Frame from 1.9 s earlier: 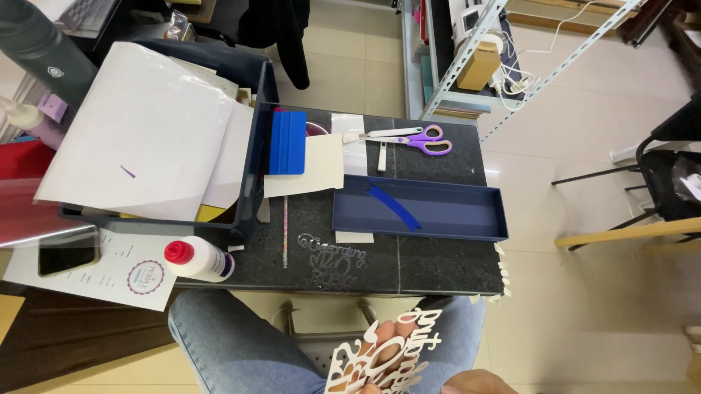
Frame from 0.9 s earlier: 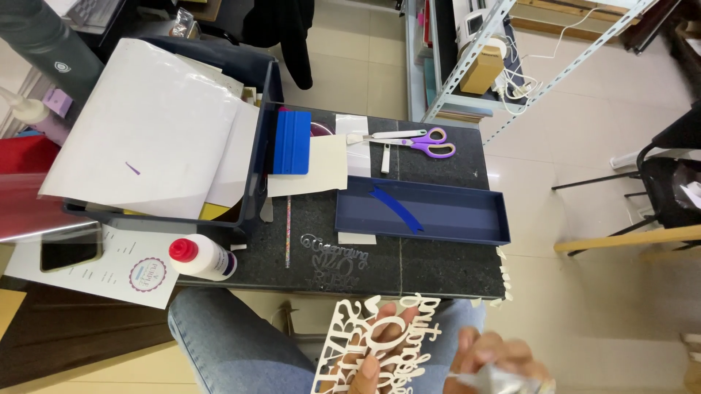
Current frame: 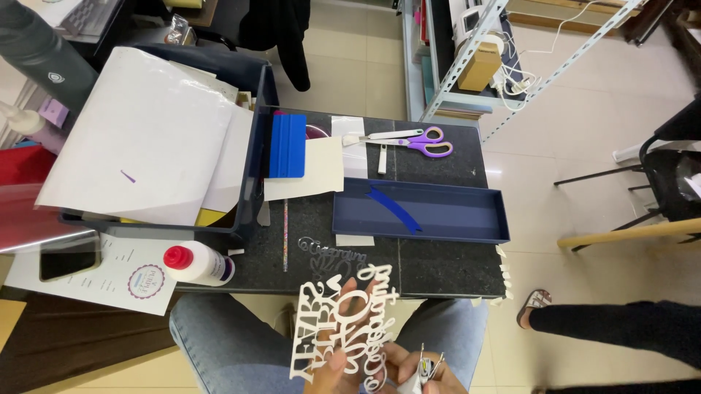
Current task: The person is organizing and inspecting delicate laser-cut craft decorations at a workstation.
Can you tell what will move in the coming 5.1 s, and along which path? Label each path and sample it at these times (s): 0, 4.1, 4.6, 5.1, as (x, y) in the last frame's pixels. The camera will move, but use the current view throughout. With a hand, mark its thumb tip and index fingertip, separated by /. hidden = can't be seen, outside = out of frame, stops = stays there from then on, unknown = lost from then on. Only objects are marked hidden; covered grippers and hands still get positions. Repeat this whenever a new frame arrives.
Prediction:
white laser-cut lettering topper: (344, 326) (364, 356) stops
small glue tube with binder clip: (417, 379) (436, 252) stops
right hand: (423, 380)/(401, 374) (418, 370)/(415, 378) (429, 378)/(438, 370) (410, 375)/(409, 367)

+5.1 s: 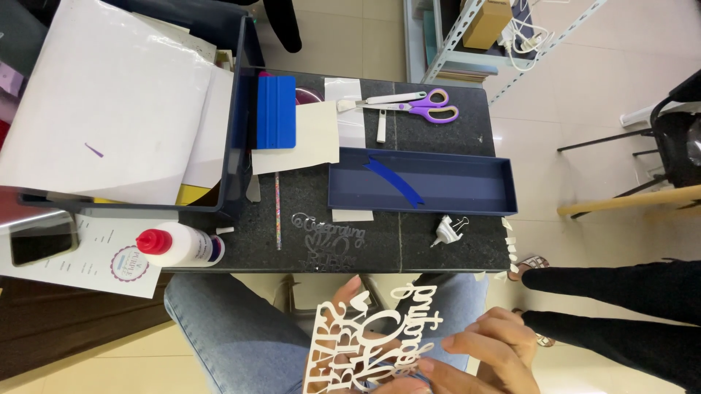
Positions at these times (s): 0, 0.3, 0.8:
white laser-cut lettering topper: (370, 341) (383, 319) (366, 303)
left hand: outside/(342, 313) (407, 360)/(357, 298) (382, 335)/(383, 304)
right hand: (419, 368)/(417, 359) (432, 350)/(433, 352) (433, 341)/(449, 344)

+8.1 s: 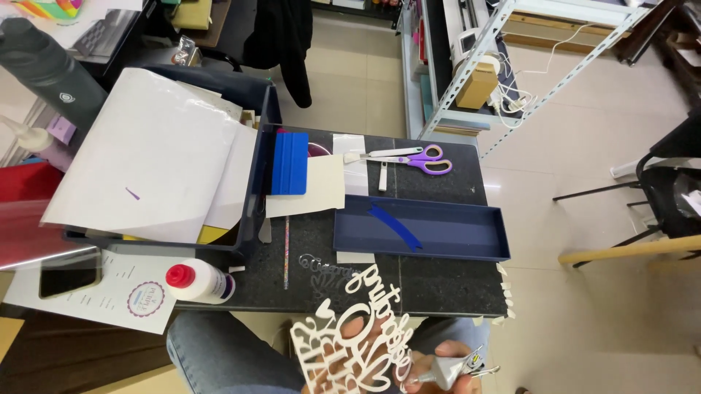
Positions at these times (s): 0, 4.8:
small glue tube with binder clip: (449, 370) outside
right hand: (472, 380)/(444, 355) outside/(490, 371)

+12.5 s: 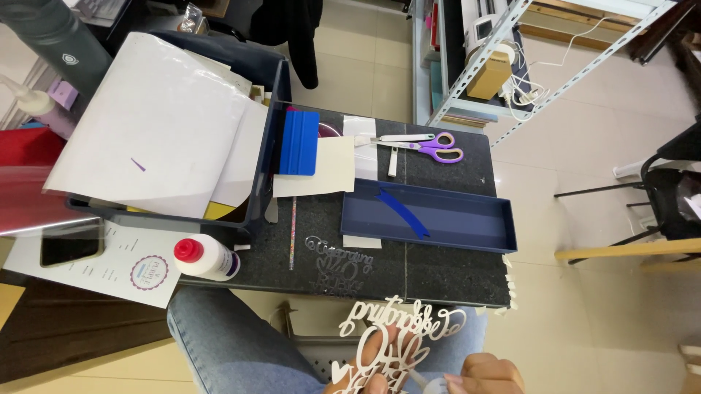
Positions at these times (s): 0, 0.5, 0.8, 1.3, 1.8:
small glue tube with binder clip: (436, 386) (428, 384) (425, 383) (440, 369) (432, 380)
right hand: (443, 383)/(452, 381) (436, 383)/(440, 380) (431, 380)/(436, 376) (443, 365)/(457, 349) (420, 378)/(442, 373)

